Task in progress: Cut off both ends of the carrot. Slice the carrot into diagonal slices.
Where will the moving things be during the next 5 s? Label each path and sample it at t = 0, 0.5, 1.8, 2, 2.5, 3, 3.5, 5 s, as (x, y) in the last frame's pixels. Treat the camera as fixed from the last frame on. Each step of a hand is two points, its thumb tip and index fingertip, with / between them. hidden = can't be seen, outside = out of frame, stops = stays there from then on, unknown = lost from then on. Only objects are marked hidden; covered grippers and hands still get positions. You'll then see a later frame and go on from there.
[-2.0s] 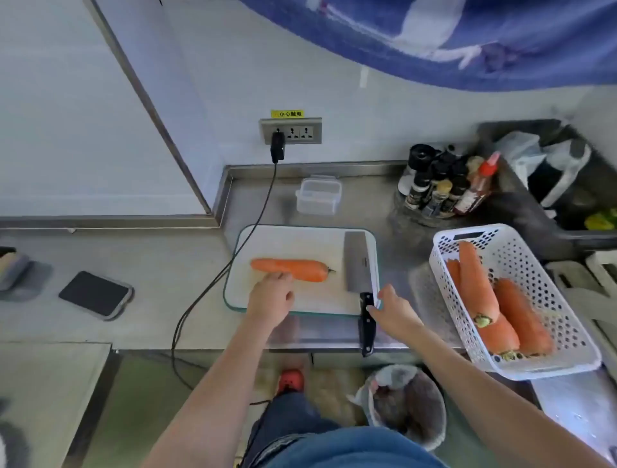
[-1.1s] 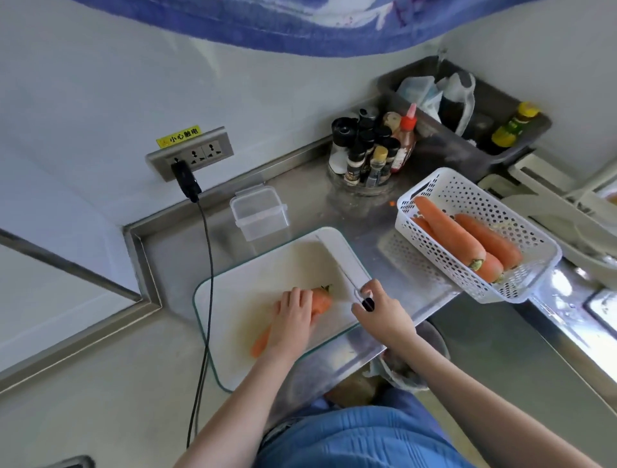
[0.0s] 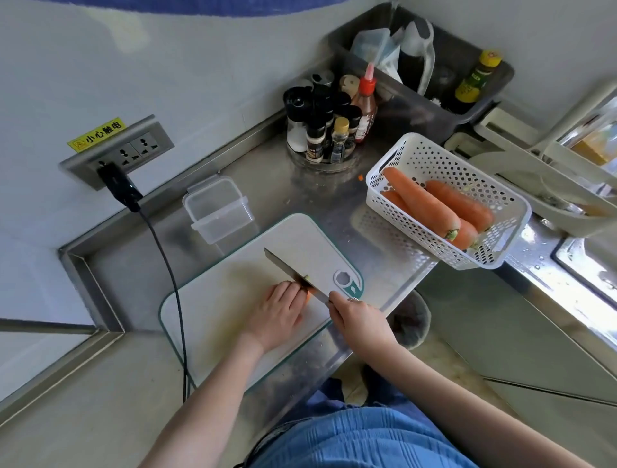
black-handled kitchen knife: (297, 276) (295, 275) (355, 293) (351, 293) (316, 276) (300, 273) (297, 281) (286, 273)
carrot top with green stem: hidden (305, 279) (352, 252) (363, 234) stops
left hand: (299, 306)/(300, 291) (299, 309)/(302, 286) (351, 246)/(349, 242) (324, 232)/(327, 219) (298, 319)/(289, 295) (302, 310)/(303, 296) (302, 307)/(300, 294) (301, 304)/(294, 293)
right hand: (327, 303)/(336, 308) (323, 304)/(330, 307) (377, 329)/(388, 303) (373, 308)/(381, 297) (345, 303)/(352, 307) (323, 304)/(332, 308) (326, 324)/(327, 314) (311, 295)/(321, 296)

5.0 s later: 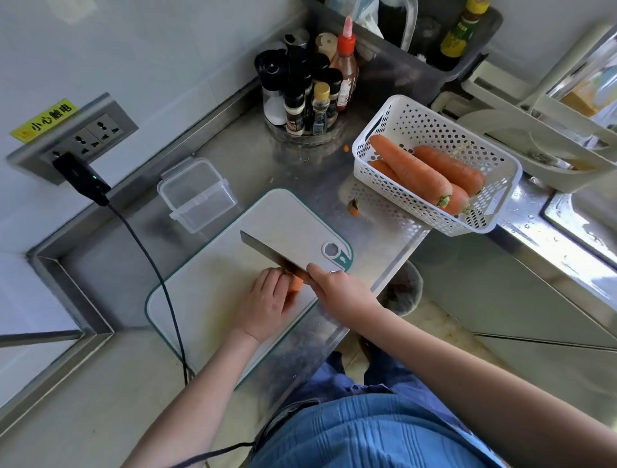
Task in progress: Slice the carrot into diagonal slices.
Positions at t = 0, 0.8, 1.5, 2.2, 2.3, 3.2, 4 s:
right hand: (305, 277)/(315, 277) (317, 290)/(312, 283) (323, 284)/(309, 270) (301, 287)/(308, 282) (301, 289)/(307, 284) (316, 294)/(302, 280) (308, 277)/(313, 276)

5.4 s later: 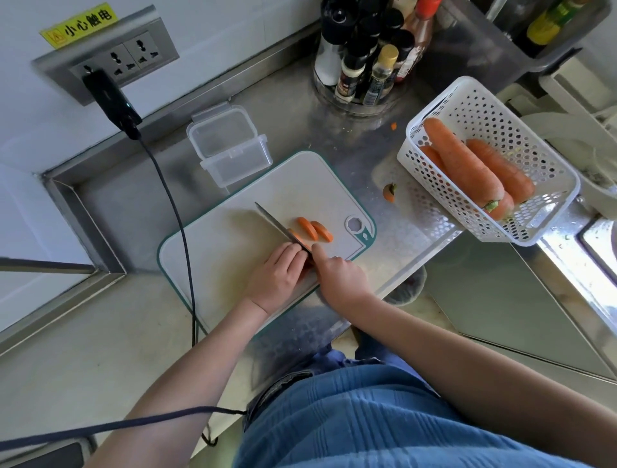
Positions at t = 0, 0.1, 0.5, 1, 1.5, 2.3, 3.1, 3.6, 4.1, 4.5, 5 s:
black-handled kitchen knife: (284, 230) (285, 229) (304, 225) (296, 228) (286, 230) (282, 228) (293, 225) (283, 234) (283, 233) (277, 231) (278, 229)
left hand: (299, 254)/(302, 250) (301, 257)/(303, 250) (307, 260)/(303, 254) (305, 262)/(299, 255) (305, 261)/(298, 252) (291, 254)/(298, 247) (296, 265)/(294, 259) (298, 265)/(293, 260) (297, 264)/(294, 258) (288, 260)/(295, 252) (291, 261)/(295, 252)
right hand: (331, 271)/(319, 257) (328, 271)/(319, 258) (327, 251)/(325, 242) (320, 257)/(326, 254) (315, 259)/(325, 259) (321, 270)/(314, 259) (316, 257)/(326, 258) (309, 267)/(319, 267) (318, 273)/(318, 266) (320, 274)/(310, 257) (320, 274)/(312, 251)

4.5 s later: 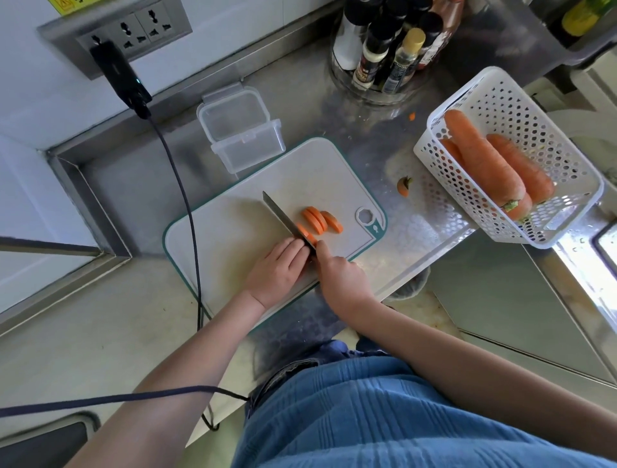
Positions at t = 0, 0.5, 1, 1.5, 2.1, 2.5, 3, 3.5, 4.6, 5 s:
large orange carrot: (308, 260) (310, 259) (308, 258) (305, 256) (306, 260) (305, 259) (305, 262) (301, 253) (300, 259) (298, 253)
half-moon carrot slice: (307, 233) (305, 226) (298, 191) stops
left hand: (299, 252)/(306, 243) (301, 252)/(306, 243) (306, 253)/(304, 247) (306, 253)/(299, 255) (303, 253)/(298, 254) (293, 254)/(300, 246) (297, 258)/(299, 250) (301, 260)/(296, 255) (287, 259)/(295, 251) (296, 262)/(294, 256)
right hand: (330, 267)/(319, 249) (330, 267)/(322, 243) (320, 259)/(331, 256) (318, 261)/(327, 258) (317, 266)/(323, 263) (324, 268)/(319, 255) (319, 262)/(323, 260) (317, 255)/(328, 261) (310, 258)/(316, 254) (316, 254)/(326, 261)

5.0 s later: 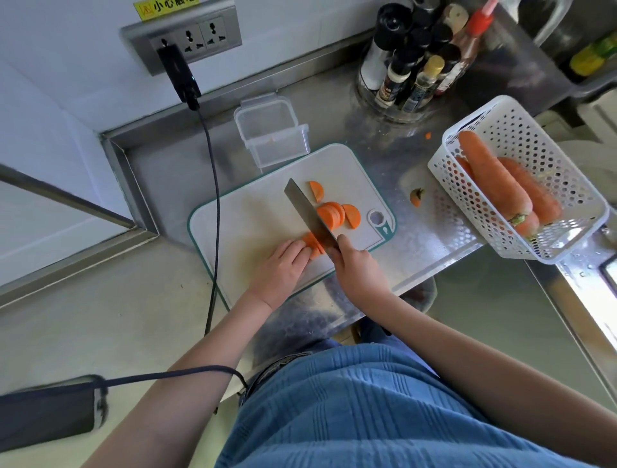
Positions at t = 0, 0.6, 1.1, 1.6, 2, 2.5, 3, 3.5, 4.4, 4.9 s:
black-handled kitchen knife: (310, 215) (301, 222) (294, 221) (291, 220) (300, 212) (292, 223) (289, 225) (286, 222) stops
large orange carrot: (311, 246) (313, 254) (313, 256) (310, 253) (309, 249) (308, 257) (308, 261) (304, 259) (303, 259) (299, 260)
left hand: (309, 254)/(307, 250) (309, 254)/(306, 252) (306, 256)/(306, 248) (302, 257)/(305, 247) (303, 259)/(307, 251) (302, 257)/(301, 252) (300, 258)/(300, 251) (301, 260)/(299, 249) (298, 264)/(297, 256) (292, 267)/(293, 253)
right hand: (329, 246)/(338, 254) (321, 255)/(332, 259) (332, 265)/(327, 249) (325, 258)/(318, 247) (317, 244)/(325, 241) (326, 261)/(322, 253) (329, 268)/(318, 250) (322, 262)/(313, 249) (328, 270)/(317, 256) (316, 261)/(311, 252)

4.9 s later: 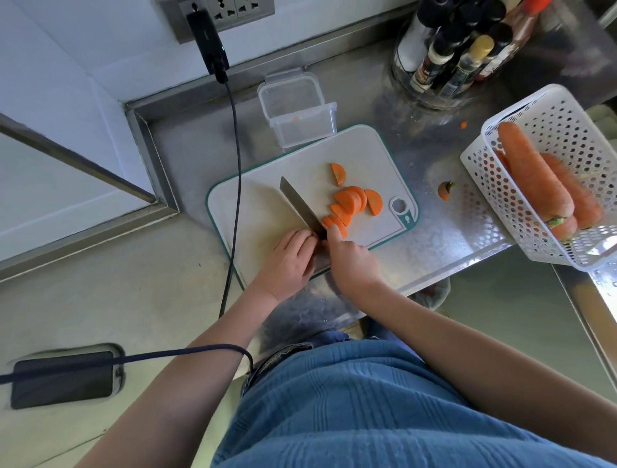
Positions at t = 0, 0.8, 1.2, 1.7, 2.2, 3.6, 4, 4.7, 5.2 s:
black-handled kitchen knife: (303, 207) (304, 212) (299, 214) (301, 216) (296, 213) (294, 214) (305, 210) (296, 214) (291, 213)
left hand: (310, 254)/(312, 240) (312, 254)/(311, 244) (309, 254)/(310, 241) (309, 253)/(310, 240) (309, 253)/(309, 240) (306, 253)/(306, 244) (303, 256)/(306, 246) stops
right hand: (335, 249)/(331, 240) (335, 253)/(335, 245) (339, 257)/(333, 240) (325, 248)/(337, 242) (335, 253)/(331, 240) (327, 257)/(324, 247) (327, 244)/(335, 248) (320, 247)/(329, 248) (318, 247)/(322, 244)

